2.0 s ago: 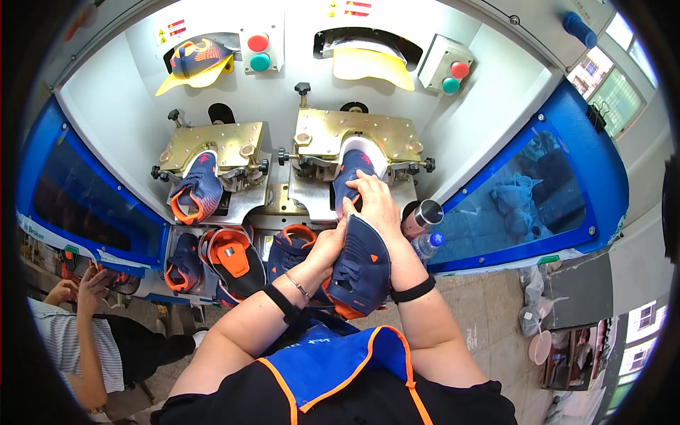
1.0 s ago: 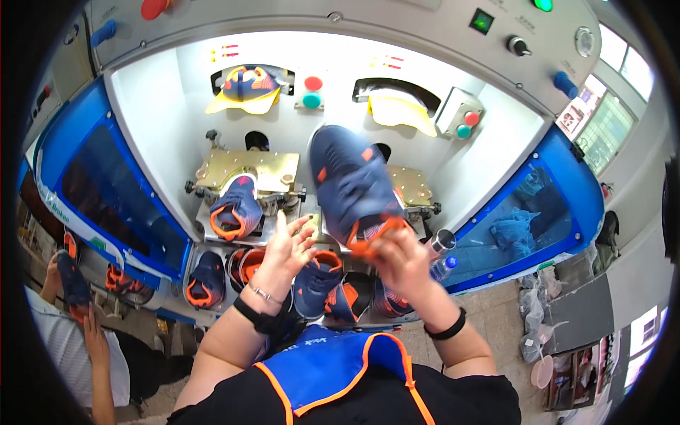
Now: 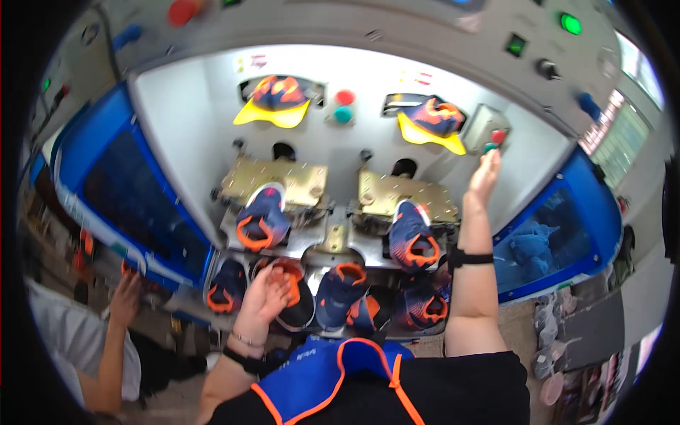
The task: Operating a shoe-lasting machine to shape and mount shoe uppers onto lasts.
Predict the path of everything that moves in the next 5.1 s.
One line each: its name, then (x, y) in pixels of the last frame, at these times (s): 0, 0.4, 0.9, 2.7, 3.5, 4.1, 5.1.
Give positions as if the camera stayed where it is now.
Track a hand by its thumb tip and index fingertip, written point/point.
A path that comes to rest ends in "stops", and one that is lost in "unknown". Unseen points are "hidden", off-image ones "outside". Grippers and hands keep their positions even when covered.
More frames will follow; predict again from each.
navy and orange shoe upper: (262, 217) (262, 217) (271, 215) (223, 271) stops
navy and orange shoe upper: (278, 92) (278, 92) (278, 92) (278, 92) (260, 163) (253, 216) (264, 207)
left hand: (268, 265)/(277, 272) (226, 274)/(232, 276) (205, 281)/(211, 283) (231, 287)/(225, 274) (237, 256)/(252, 253) (241, 232)/(259, 233) (248, 232)/(266, 235)
right hand: (494, 150)/(495, 147) (310, 275)/(305, 271) (272, 259)/(276, 246) (306, 100)/(327, 95) (259, 214)/(266, 208) (240, 245)/(244, 218) (247, 233)/(250, 212)

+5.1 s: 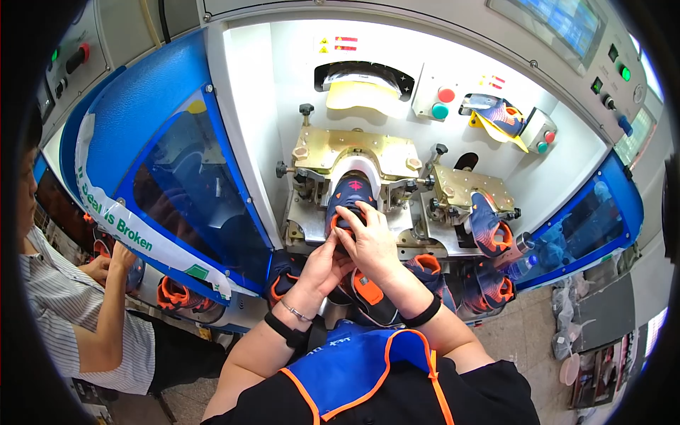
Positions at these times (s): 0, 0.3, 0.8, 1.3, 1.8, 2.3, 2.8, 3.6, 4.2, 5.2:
navy and orange shoe upper: (352, 202) (350, 207) (350, 210) (352, 217) stops
navy and orange shoe upper: (369, 294) (369, 294) (369, 294) (371, 289) (365, 234) (368, 97) (367, 82) stops
left hand: (330, 230)/(347, 233) (327, 233)/(345, 234) (328, 236)/(344, 238) (335, 248)/(348, 250) (345, 249)/(358, 240) (297, 237)/(317, 229) (283, 245)/(301, 244) (364, 269)/(376, 275) (428, 292)/(434, 296) (464, 311)/(464, 315)
right hand: (337, 232)/(341, 208) (335, 235)/(338, 212) (343, 236)/(348, 214) (374, 290)/(377, 286) (385, 291)/(398, 275) (385, 128)/(386, 109) (399, 126)/(418, 116) (397, 266)/(399, 263) (499, 265)/(501, 262) (586, 241)/(587, 239)

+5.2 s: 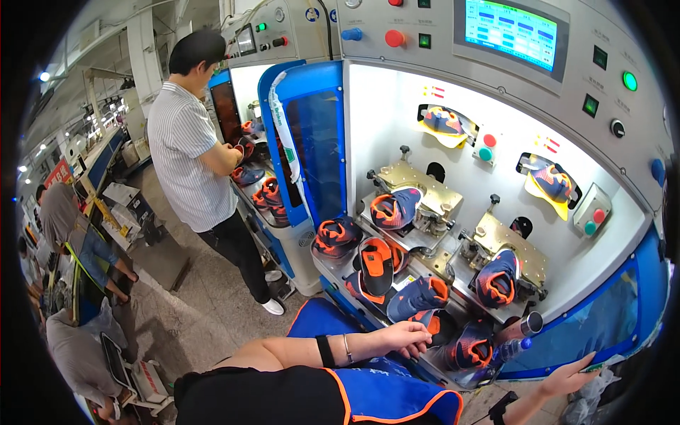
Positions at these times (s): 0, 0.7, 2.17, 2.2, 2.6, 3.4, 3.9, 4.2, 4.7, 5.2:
navy and orange shoe upper: (498, 278) (498, 278) (498, 278) (498, 278) (498, 278) (498, 278) (506, 272) (509, 324) (478, 346) (479, 336)
left hand: (429, 335)/(428, 343) (416, 319)/(416, 326) (392, 288)/(394, 296) (390, 289)/(392, 297) (366, 278)/(371, 285) (367, 277)/(371, 285) (397, 297)/(398, 305) (396, 299)/(397, 307) (395, 302)/(395, 310) (384, 294)/(385, 301)
right hand: (594, 355)/(599, 359) (597, 358)/(599, 365) (498, 208)/(499, 203) (502, 192)/(504, 190) (491, 140)/(491, 138) (504, 217)/(510, 224) (517, 277)/(519, 283) (512, 343)/(513, 351) (464, 369)/(472, 374) (477, 341)/(492, 340)

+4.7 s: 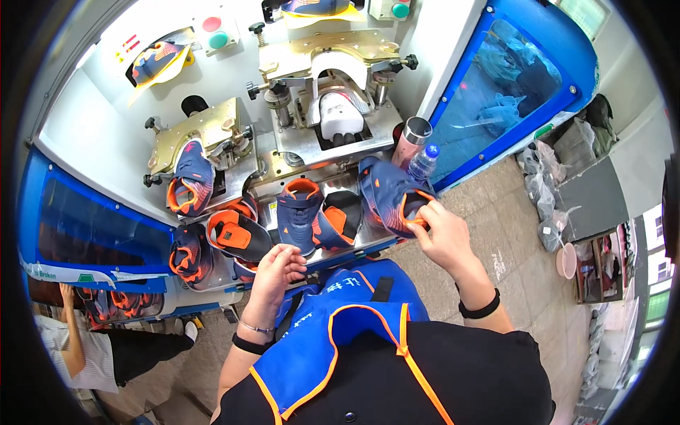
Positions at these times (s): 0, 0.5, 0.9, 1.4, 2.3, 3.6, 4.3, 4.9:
navy and orange shoe upper: (317, 6) (317, 6) outside (320, 33) (336, 115) (335, 118) (336, 124) (343, 127)
navy and orange shoe upper: (338, 220) (338, 220) (338, 220) (338, 220) (338, 220) (338, 220) (338, 220) (302, 197)
left hand: (288, 247)/(296, 250) (272, 252)/(281, 253) (269, 255)/(278, 257) (293, 245)/(302, 248) (333, 140)/(349, 140) (334, 150)/(347, 153) (318, 161)/(334, 164) (270, 207)/(300, 206)
right hand: (408, 226)/(419, 221) (388, 193)/(400, 179) outside (333, 63)/(341, 63) (329, 138)/(330, 114) (334, 140)/(335, 121) (337, 149)/(338, 128) (327, 227)/(312, 211)

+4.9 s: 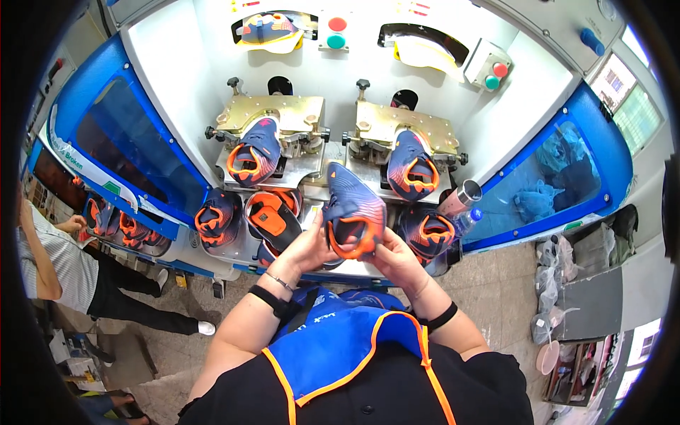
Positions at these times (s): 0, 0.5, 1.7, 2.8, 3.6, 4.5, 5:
navy and orange shoe upper: (255, 152) (255, 152) (255, 152) (275, 169) (429, 222) stops
navy and orange shoe upper: (269, 28) (269, 28) (269, 28) (269, 28) (269, 28) (269, 28) (257, 51)
navy and orange shoe upper: (352, 211) (335, 189) (432, 46) stops
left hand: (318, 209)/(344, 219) (308, 177)/(328, 173) (258, 210)/(278, 212) (230, 229)/(235, 231) (307, 207)/(312, 212) (244, 222)/(252, 225) (219, 217)/(226, 221)
right hand: (369, 246)/(359, 228) (359, 252)/(361, 228) (470, 71)/(487, 78) (278, 195)/(301, 176) (424, 232)/(442, 237) (290, 132)/(291, 127) (250, 61)/(262, 58)

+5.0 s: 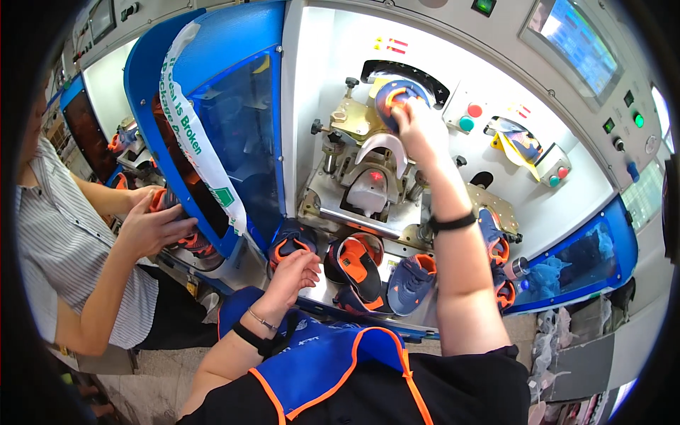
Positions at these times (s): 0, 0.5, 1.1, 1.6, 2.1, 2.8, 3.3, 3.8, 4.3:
navy and orange shoe upper: (402, 104) (368, 196) (367, 190) (367, 188) (369, 191) (366, 198) stops
navy and orange shoe upper: (411, 283) (411, 283) (411, 283) (411, 283) (411, 283) (411, 283) (405, 286) (422, 272) (428, 271)
left hand: (311, 253)/(317, 259) (347, 213)/(364, 217) (350, 203)/(362, 206) (349, 202)/(361, 207) (344, 211)/(355, 220) (331, 211)/(345, 223) (324, 284)/(334, 271) (334, 305)/(346, 283) (353, 321)/(348, 308)
right hand: (395, 112)/(403, 113) (355, 229)/(366, 211) (354, 212)/(360, 190) (354, 212)/(361, 189) (349, 224)/(358, 196) (386, 268)/(391, 245) (427, 283)/(425, 278) (426, 283)/(435, 281) (373, 300)/(371, 280)

